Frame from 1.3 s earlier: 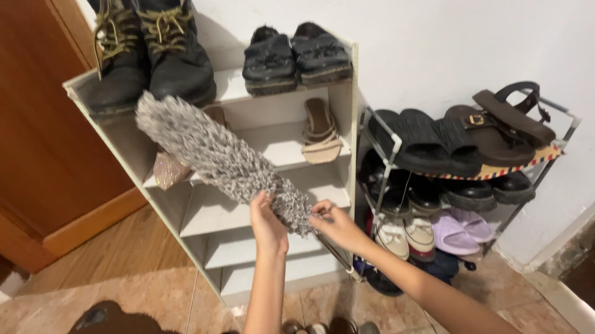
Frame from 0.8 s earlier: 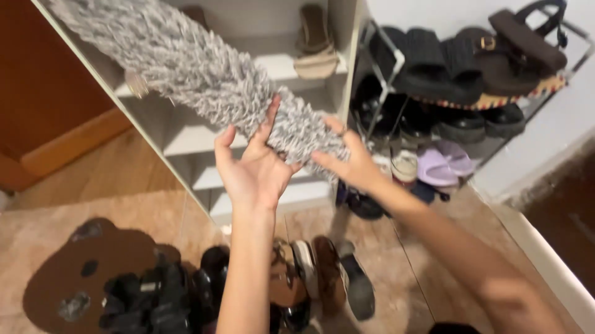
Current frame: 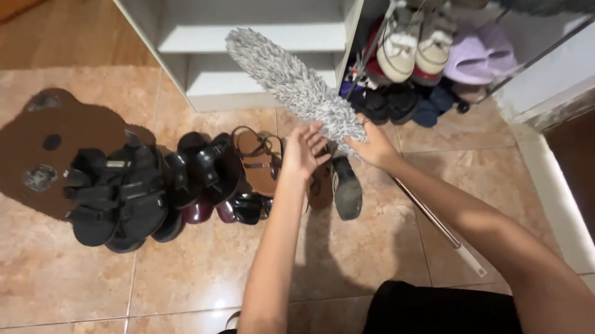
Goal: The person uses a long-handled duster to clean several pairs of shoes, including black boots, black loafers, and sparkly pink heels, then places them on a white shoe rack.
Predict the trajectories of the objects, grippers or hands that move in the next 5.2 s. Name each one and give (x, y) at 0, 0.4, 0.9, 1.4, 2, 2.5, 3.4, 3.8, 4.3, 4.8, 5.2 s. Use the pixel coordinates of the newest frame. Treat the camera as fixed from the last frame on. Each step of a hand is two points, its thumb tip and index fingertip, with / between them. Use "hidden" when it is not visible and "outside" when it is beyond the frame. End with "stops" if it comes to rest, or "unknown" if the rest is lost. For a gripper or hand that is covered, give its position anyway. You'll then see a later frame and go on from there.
gray fluffy long-handled duster: (299, 90) (316, 116) (336, 132) (343, 78) (258, 166) (273, 114) (239, 161) (234, 126) outside (292, 8) (233, 135)
beige strappy heeled sandal: (346, 186) (346, 186) (344, 174) (365, 162) (401, 99) (446, 113) (383, 76) (416, 43) (363, 104) (370, 120) (378, 79)
left hand: (304, 126)/(322, 123) (337, 181)/(338, 176) (357, 190)/(338, 169) (329, 167)/(347, 159) (314, 107)/(338, 104) (326, 92)/(359, 92) (313, 88)/(343, 94) (319, 76)/(350, 81) (311, 75)/(338, 80) (315, 84)/(341, 93) (316, 95)/(336, 100)
right hand: (344, 136)/(347, 117) (356, 155)/(357, 137) (375, 170)/(382, 154) (393, 133)/(394, 115) (382, 169)/(366, 144) (395, 145)/(383, 122) (369, 157)/(363, 128) (358, 168)/(347, 148) (376, 60)/(390, 58) (388, 89)/(390, 81) (356, 165)/(351, 133)

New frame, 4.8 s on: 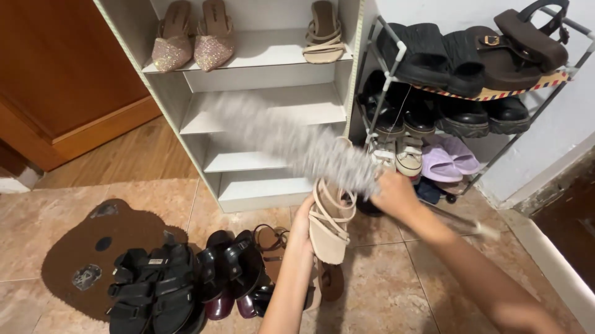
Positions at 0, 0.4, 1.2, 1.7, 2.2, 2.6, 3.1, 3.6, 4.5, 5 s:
gray fluffy long-handled duster: (297, 146) (260, 226) (327, 237) (310, 265) (389, 173) (358, 180) (371, 160) (399, 112) (432, 157) (297, 187)
beige strappy heeled sandal: (332, 209) (339, 190) (396, 207) (413, 211) (434, 195) (426, 213) (403, 215) (381, 227) (375, 218) (342, 182)
left hand: (315, 190)/(334, 194) (317, 196)/(333, 199) (380, 204)/(397, 208) (397, 199)/(420, 212) (413, 228)/(414, 214) (410, 220)/(411, 210) (393, 212)/(402, 201) (385, 210)/(394, 204) (362, 205)/(371, 194) (333, 182)/(331, 162)
right hand: (367, 190)/(368, 184) (349, 245)/(342, 221) (414, 254)/(413, 245) (415, 310)/(413, 281) (463, 244)/(470, 240) (447, 260)/(460, 256) (441, 237)/(446, 216) (453, 211)/(464, 206) (471, 220)/(477, 210) (366, 230)/(374, 199)

